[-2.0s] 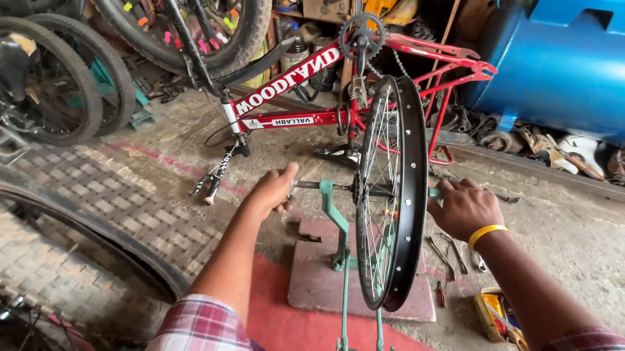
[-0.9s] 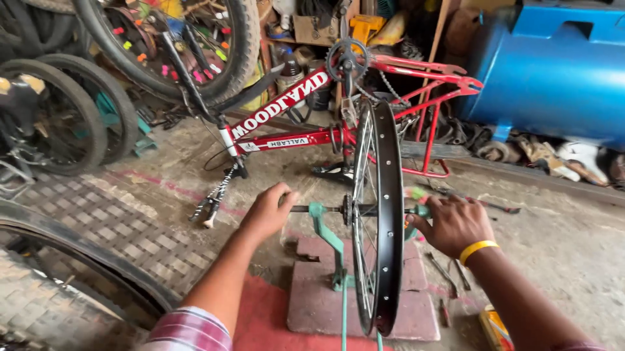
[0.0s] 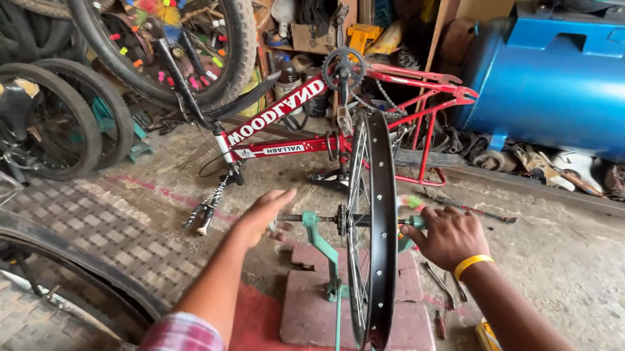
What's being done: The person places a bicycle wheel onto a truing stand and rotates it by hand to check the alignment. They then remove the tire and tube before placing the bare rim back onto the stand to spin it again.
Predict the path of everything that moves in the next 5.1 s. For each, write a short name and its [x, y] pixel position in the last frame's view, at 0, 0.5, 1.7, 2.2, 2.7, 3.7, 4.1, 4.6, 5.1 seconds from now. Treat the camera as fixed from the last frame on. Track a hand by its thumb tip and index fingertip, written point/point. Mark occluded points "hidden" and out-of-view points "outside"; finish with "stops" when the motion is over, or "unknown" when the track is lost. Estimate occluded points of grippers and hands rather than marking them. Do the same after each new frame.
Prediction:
black spoked bicycle wheel rim: [371, 222] [371, 222] [371, 222] [359, 228] [374, 251] [375, 233] stops
green truing stand with gauge arm: [337, 286] [332, 282] [339, 310] [332, 327] [332, 327] [354, 341] outside outside outside
left hand: [288, 188]/[286, 189] [294, 194]/[284, 198] [331, 217]/[323, 214] [341, 250]/[334, 233] [390, 322]/[385, 333] [329, 350]/outside [333, 345]/outside [319, 350]/[328, 350] [317, 349]/outside
right hand: [402, 226]/[424, 210] [419, 224]/[424, 203] [422, 241]/[432, 206] [387, 283]/[390, 259] [403, 339]/[410, 326] outside [398, 349]/[394, 347] [404, 349]/[393, 345] outside/[394, 346]

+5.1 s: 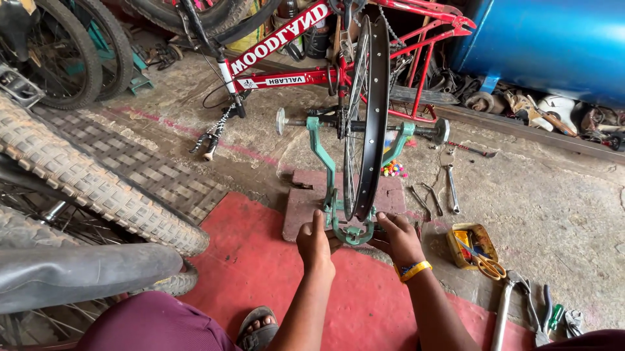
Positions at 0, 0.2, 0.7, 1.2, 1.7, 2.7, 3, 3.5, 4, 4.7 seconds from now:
green truing stand with gauge arm: [346, 216] [346, 215] [347, 215] [347, 215] [343, 213] [352, 206] [357, 198] stops
left hand: [318, 212]/[325, 219] [320, 214]/[326, 219] [320, 213]/[327, 222] [331, 212]/[344, 223] [338, 212]/[352, 212] [339, 208]/[343, 204] [335, 200]/[343, 200] [345, 206]/[350, 205] stops
right hand: [383, 215]/[376, 215] [382, 215]/[376, 215] [383, 214]/[378, 216] [382, 212]/[376, 213] [371, 200]/[367, 204] [380, 216]/[380, 203] [373, 212]/[378, 198] [375, 208]/[376, 200] [377, 200]/[376, 203] [373, 199]/[373, 203]

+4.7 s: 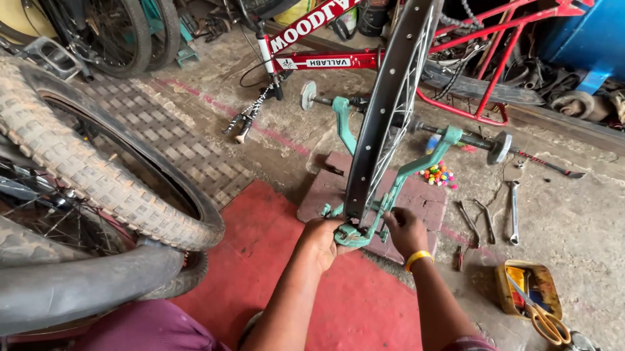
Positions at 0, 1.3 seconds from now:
left hand: [346, 218]/[354, 218] [422, 50]/[374, 13]
right hand: [391, 211]/[393, 215] [443, 118]/[453, 112]

